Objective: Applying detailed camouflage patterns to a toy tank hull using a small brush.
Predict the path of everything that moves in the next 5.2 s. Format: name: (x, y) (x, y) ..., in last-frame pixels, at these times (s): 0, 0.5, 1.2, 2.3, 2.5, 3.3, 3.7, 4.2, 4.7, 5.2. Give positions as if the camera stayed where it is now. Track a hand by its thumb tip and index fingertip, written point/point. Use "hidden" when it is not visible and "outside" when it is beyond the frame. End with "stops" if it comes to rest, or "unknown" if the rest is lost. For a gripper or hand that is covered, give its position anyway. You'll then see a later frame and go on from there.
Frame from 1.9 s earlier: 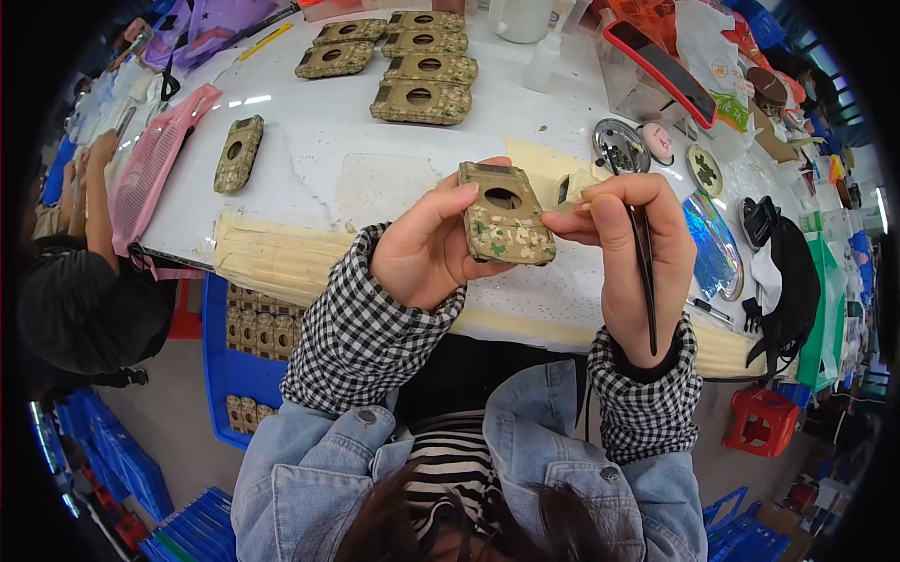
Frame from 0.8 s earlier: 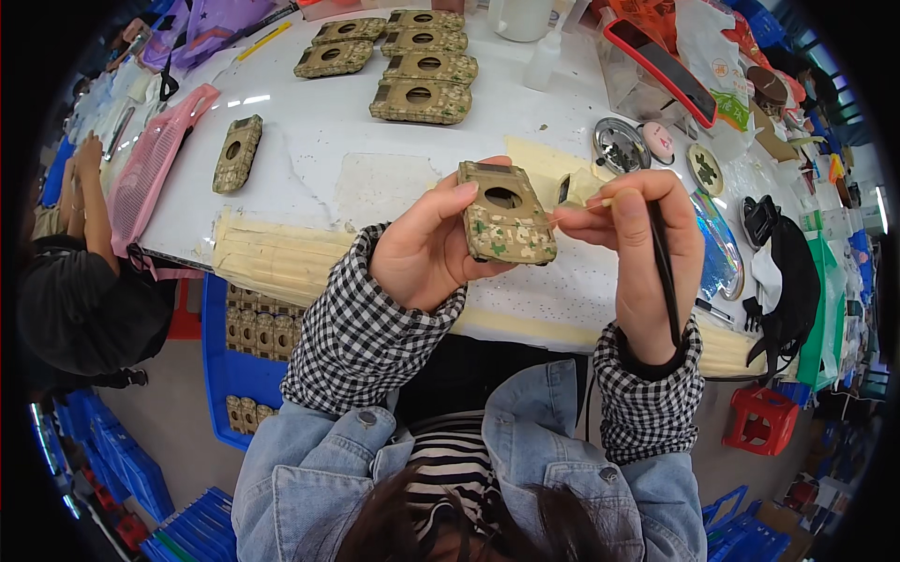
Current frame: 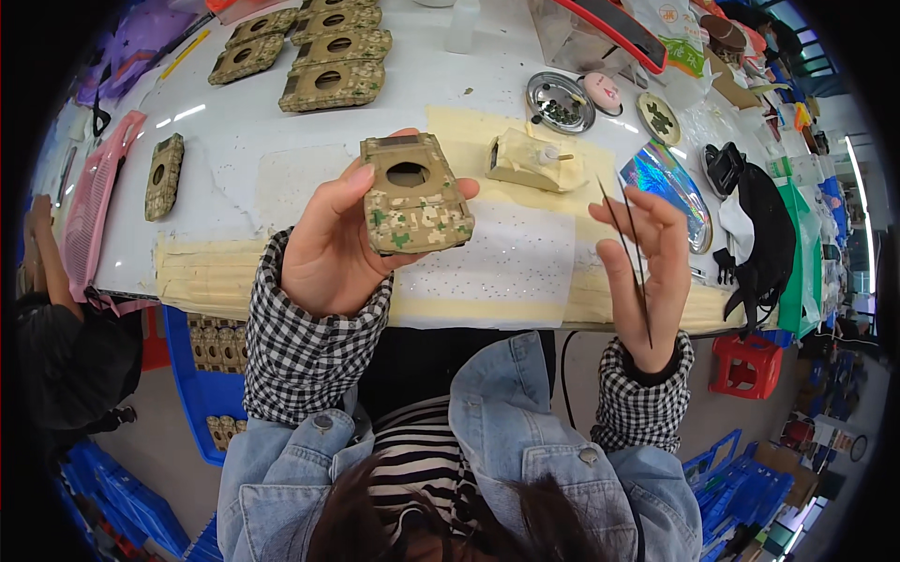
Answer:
camouflage toy tank hull: (415, 192) (414, 190) (414, 192) (423, 191) (432, 191) (430, 190) (428, 192) (431, 190) (421, 185) (411, 169)
black tweezers: (633, 267) (633, 268) (630, 269) (615, 219) (602, 212) (600, 214) (597, 218) (659, 225) (681, 232) (634, 199)
left hand: (351, 167)/(422, 134) (353, 164)/(424, 132) (351, 164)/(423, 131) (360, 163)/(437, 146) (367, 162)/(437, 150) (368, 162)/(439, 149) (364, 163)/(438, 151) (372, 156)/(445, 143) (362, 157)/(439, 141) (362, 143)/(443, 131)
right hand: (602, 239)/(630, 198) (607, 258)/(599, 260) (605, 258)/(596, 262) (534, 219)/(530, 192) (517, 217)/(517, 189) (515, 218)/(514, 192) (504, 225)/(505, 196) (642, 222)/(619, 177) (670, 208)/(661, 190) (600, 158)/(605, 145)

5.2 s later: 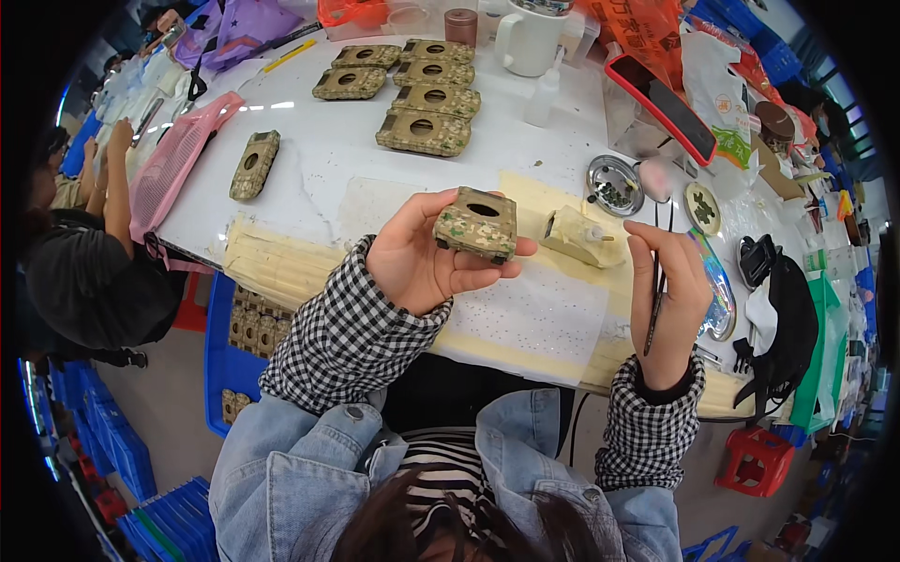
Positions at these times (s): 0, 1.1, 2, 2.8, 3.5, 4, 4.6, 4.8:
camouflage toy tank hull: (477, 223) (477, 248) (477, 252) (416, 215) stops
black tweezers: (657, 281) (612, 275) (598, 278) (638, 271) (575, 301) stops
thin wooden applicator stick: (606, 237) (547, 249) (532, 249) (605, 229) (607, 236) stops
left hand: (441, 192)/(509, 196) (450, 203)/(522, 237) (455, 206)/(524, 239) (387, 178)/(473, 176) (387, 176)/(469, 186) stops
right hand: (634, 242)/(639, 230) (569, 243)/(565, 234) (553, 241)/(551, 240) (622, 229)/(631, 219) (539, 297)/(540, 294) stops

